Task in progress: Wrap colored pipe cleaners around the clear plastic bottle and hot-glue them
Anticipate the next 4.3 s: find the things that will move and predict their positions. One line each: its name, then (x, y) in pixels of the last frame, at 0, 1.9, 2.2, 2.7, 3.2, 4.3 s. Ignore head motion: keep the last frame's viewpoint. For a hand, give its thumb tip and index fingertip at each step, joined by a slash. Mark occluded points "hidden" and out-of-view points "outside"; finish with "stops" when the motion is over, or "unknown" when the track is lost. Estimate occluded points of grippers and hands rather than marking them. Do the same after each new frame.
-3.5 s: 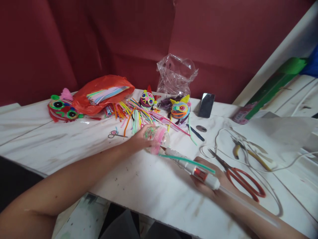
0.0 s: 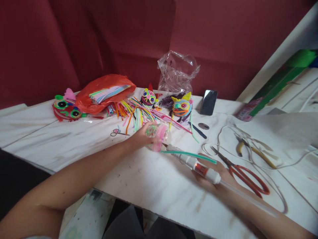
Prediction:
white hot glue gun: (194, 164) hidden (195, 164) (196, 163) (228, 138) (215, 143)
teal green pipe cleaner: (189, 154) (189, 155) (187, 152) (188, 153) (180, 135) (181, 126)
left hand: (161, 140)/(157, 125) (162, 141)/(157, 125) (161, 141)/(157, 125) (162, 141)/(158, 125) (160, 134)/(156, 123) (160, 136)/(157, 127)

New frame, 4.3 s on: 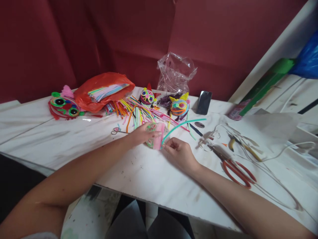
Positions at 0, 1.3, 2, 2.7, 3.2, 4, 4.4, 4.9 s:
clear plastic bottle wrapped in pink pipe cleaners: (156, 135) (161, 136) stops
teal green pipe cleaner: (181, 124) (167, 141) (168, 139) (168, 141) (169, 142) (170, 141) stops
left hand: (162, 134)/(157, 125) (163, 148)/(161, 125) (165, 146)/(162, 126) (167, 145)/(162, 128) stops
right hand: (163, 145)/(169, 150) (172, 139)/(171, 141) (171, 140)/(169, 139) (171, 141)/(170, 141) (171, 141)/(172, 142) stops

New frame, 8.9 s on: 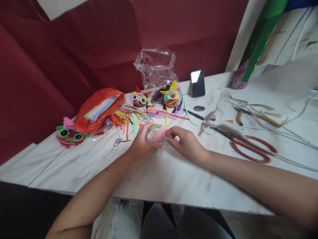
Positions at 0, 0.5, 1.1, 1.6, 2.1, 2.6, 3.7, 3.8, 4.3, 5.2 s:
clear plastic bottle wrapped in pink pipe cleaners: (157, 135) (157, 137) (156, 136) (155, 136) (150, 132) (153, 134) (157, 133) stops
white hot glue gun: (211, 120) (211, 120) (211, 120) (211, 120) (211, 120) (217, 116) (195, 139) (189, 146) (192, 144) (196, 142)
teal green pipe cleaner: (163, 139) (162, 142) (161, 142) (158, 144) (152, 142) (154, 144) (162, 140) stops
left hand: (163, 143)/(154, 125) (161, 149)/(156, 124) (162, 146)/(155, 127) (159, 142)/(152, 125) (152, 132)/(146, 121) (155, 134)/(149, 122) (162, 144)/(152, 123) stops
right hand: (166, 137)/(168, 140) (166, 136)/(168, 137) (164, 141)/(166, 143) (187, 109)/(187, 111) unknown

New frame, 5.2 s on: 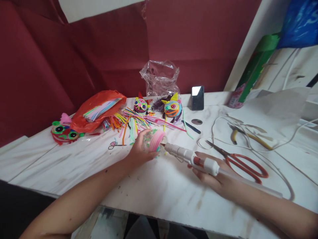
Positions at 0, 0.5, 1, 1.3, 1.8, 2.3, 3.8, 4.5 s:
white hot glue gun: (192, 158) (192, 159) (192, 161) (192, 161) (191, 162) (191, 163) (217, 133) (215, 130)
teal green pipe cleaner: (158, 150) (158, 149) (158, 150) (158, 149) (157, 149) (157, 150) (153, 154) (156, 152)
left hand: (159, 153)/(151, 131) (159, 153)/(150, 130) (159, 154)/(151, 130) (159, 153)/(151, 130) (159, 153)/(150, 130) (159, 153)/(151, 130) (152, 147)/(147, 131) (156, 154)/(148, 131)
right hand: (193, 170)/(193, 172) (194, 170)/(194, 174) (194, 173)/(196, 176) (194, 173)/(198, 177) (193, 173)/(201, 178) (194, 173)/(201, 178) (223, 140)/(227, 138) (154, 149)/(160, 133)

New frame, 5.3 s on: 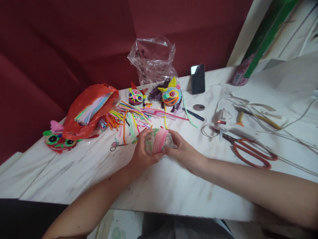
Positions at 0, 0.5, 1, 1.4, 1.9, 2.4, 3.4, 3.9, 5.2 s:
clear plastic bottle wrapped in pink pipe cleaners: (158, 142) (156, 140) (154, 139) (155, 141) (153, 139) stops
white hot glue gun: (222, 119) (222, 119) (222, 120) (231, 117) (195, 142) (193, 151) (193, 149) (192, 152) (194, 143)
teal green pipe cleaner: (162, 151) (158, 151) (155, 150) (158, 151) (157, 144) stops
left hand: (164, 153)/(152, 132) (154, 143)/(148, 129) (154, 140)/(147, 128) (157, 146)/(148, 129) stops
right hand: (162, 150)/(163, 131) (172, 131)/(170, 120) (229, 128)/(231, 128) (230, 124)/(229, 126) (192, 153)/(187, 149) (193, 159)/(191, 161) (193, 156)/(195, 160) (193, 158)/(198, 163) (196, 153)/(194, 155)

